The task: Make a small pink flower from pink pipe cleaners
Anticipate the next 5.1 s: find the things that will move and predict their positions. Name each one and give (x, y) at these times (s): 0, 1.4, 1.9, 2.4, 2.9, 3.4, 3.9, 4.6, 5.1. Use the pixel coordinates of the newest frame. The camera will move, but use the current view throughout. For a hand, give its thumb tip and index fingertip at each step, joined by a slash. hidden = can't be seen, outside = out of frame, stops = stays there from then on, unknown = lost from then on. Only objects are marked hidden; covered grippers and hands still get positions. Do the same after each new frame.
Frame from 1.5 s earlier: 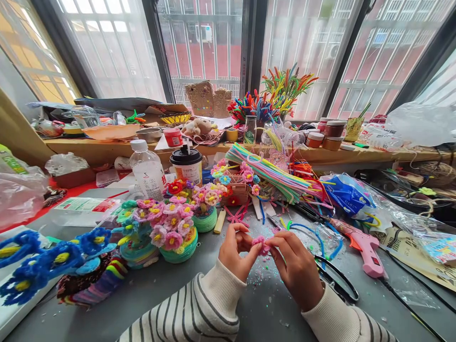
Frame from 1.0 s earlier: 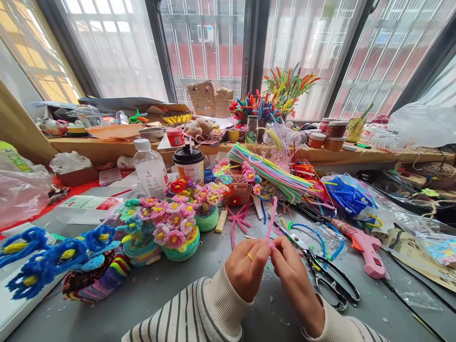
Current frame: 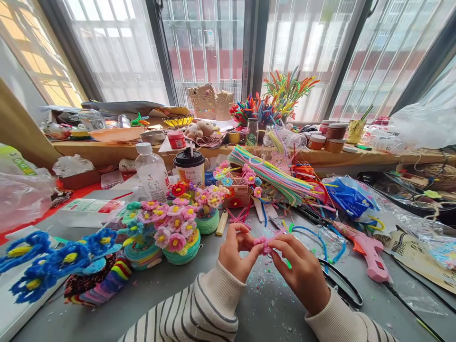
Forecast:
left hand: (265, 244)/(250, 234) (259, 248)/(258, 247) (273, 266)/(277, 269) (263, 245)/(250, 238) (261, 248)/(254, 241) (262, 254)/(264, 258) (269, 248)/(252, 236) (267, 248)/(247, 238) (267, 246)/(246, 236)
right hand: (274, 253)/(266, 247) (271, 254)/(269, 258) (271, 251)/(276, 263) (275, 253)/(273, 248) (273, 255)/(267, 255) (269, 246)/(279, 261) (271, 243)/(270, 251) stops

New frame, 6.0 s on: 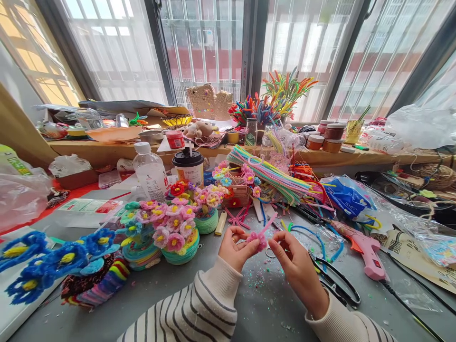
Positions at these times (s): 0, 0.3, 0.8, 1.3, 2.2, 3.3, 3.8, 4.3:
pink pipe cleaner flower: (258, 240) (264, 245) (262, 246) (264, 250) (265, 257) (267, 255) (265, 250) (276, 269)
left hand: (262, 241)/(242, 234) (268, 247)/(259, 241) (270, 252)/(264, 251) (274, 255)/(272, 263) (270, 260)/(267, 276) (271, 248)/(266, 239) (271, 253)/(268, 246) (280, 272)/(280, 263)
right hand: (269, 242)/(270, 247) (269, 246)/(266, 254) (270, 248)/(269, 259) (272, 249)/(270, 261) (269, 255)/(266, 262) (274, 249)/(275, 266) (272, 252)/(272, 264) (274, 242)/(270, 254)

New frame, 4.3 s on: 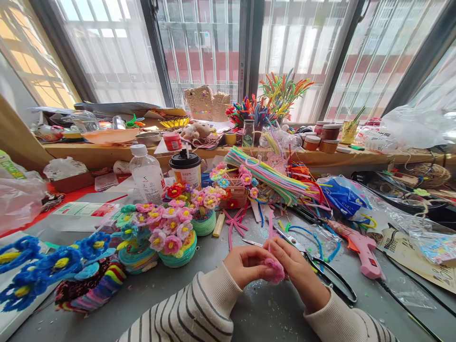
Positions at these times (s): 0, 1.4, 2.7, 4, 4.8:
pink pipe cleaner flower: (273, 270) (256, 247) (251, 244) (248, 238) (250, 239)
small silver scissors: (258, 245) (258, 245) (270, 262) (281, 254) (268, 254)
left hand: (277, 273)/(277, 264) (262, 248)/(261, 244) (260, 248)/(259, 245) (253, 237)/(254, 232) (254, 237)/(244, 230)
right hand: (271, 243)/(268, 255) (276, 249)/(272, 250) (279, 264)/(275, 261) (267, 251)/(272, 258) (256, 269)/(268, 267)

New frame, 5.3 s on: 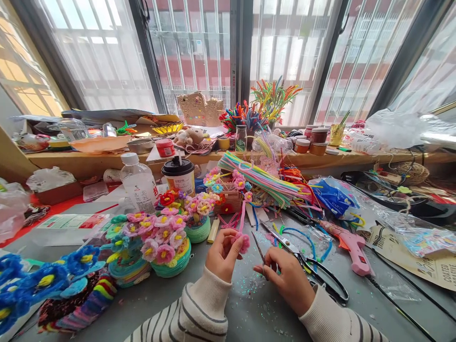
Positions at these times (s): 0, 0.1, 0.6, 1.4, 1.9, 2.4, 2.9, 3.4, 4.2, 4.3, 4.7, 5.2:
small silver scissors: (261, 254) (262, 254) (258, 264) (259, 262) (259, 261) (260, 259) (260, 259) (260, 259) (259, 260) (260, 260) (260, 264) (262, 260)
left hand: (244, 239)/(240, 237) (242, 238)/(239, 236) (248, 243)/(242, 239) (243, 240)/(239, 237) (246, 241)/(233, 233) (244, 239)/(231, 231) (250, 244)/(234, 227) (250, 243)/(237, 231) (245, 241)/(241, 235) (245, 242)/(238, 236) (247, 243)/(246, 240) (247, 244)/(245, 239)
right hand: (254, 266)/(268, 274) (254, 266)/(267, 274) (250, 282)/(264, 279) (253, 271)/(267, 280) (251, 281)/(264, 281) (252, 273)/(268, 280) (251, 277)/(266, 277) (252, 274)/(269, 280) (251, 277)/(267, 283) (252, 274)/(268, 282) (251, 282)/(265, 281) (254, 274)/(269, 281)

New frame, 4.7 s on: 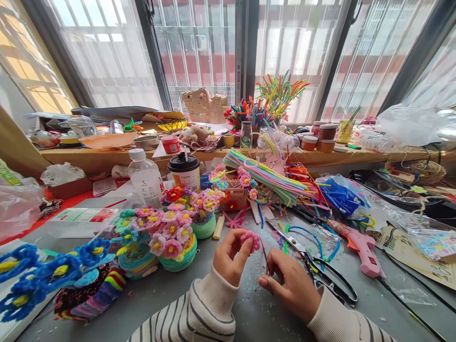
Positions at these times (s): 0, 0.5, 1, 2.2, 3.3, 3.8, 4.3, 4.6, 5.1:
left hand: (254, 240)/(252, 237) (254, 241)/(251, 236) (254, 240)/(249, 234) (258, 246)/(253, 238) (254, 242)/(255, 243) (254, 241)/(257, 241) (255, 241)/(253, 237) (250, 236)/(247, 232) (250, 237)/(238, 232)
right hand: (257, 279)/(271, 278) (260, 271)/(275, 278) (260, 276)/(274, 280) (263, 273)/(279, 280) (261, 283)/(270, 279) (259, 277)/(272, 282) (261, 268)/(274, 277) (260, 268)/(272, 279) (257, 287)/(260, 286)

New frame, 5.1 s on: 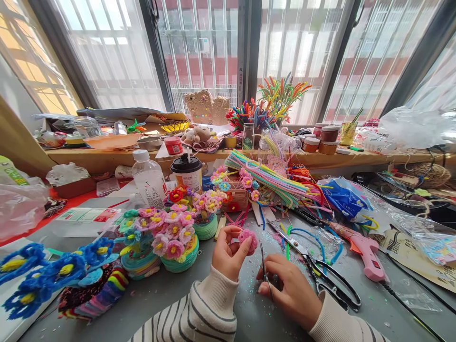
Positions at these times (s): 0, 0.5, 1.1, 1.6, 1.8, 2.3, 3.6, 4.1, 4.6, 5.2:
right hand: (259, 290)/(262, 288) (257, 287)/(265, 290) (259, 288)/(266, 289) (259, 286)/(268, 290) (257, 283)/(270, 289) (257, 276)/(274, 290) (260, 278)/(272, 288) (258, 280)/(271, 289) (259, 274)/(275, 290) (259, 276)/(275, 287)

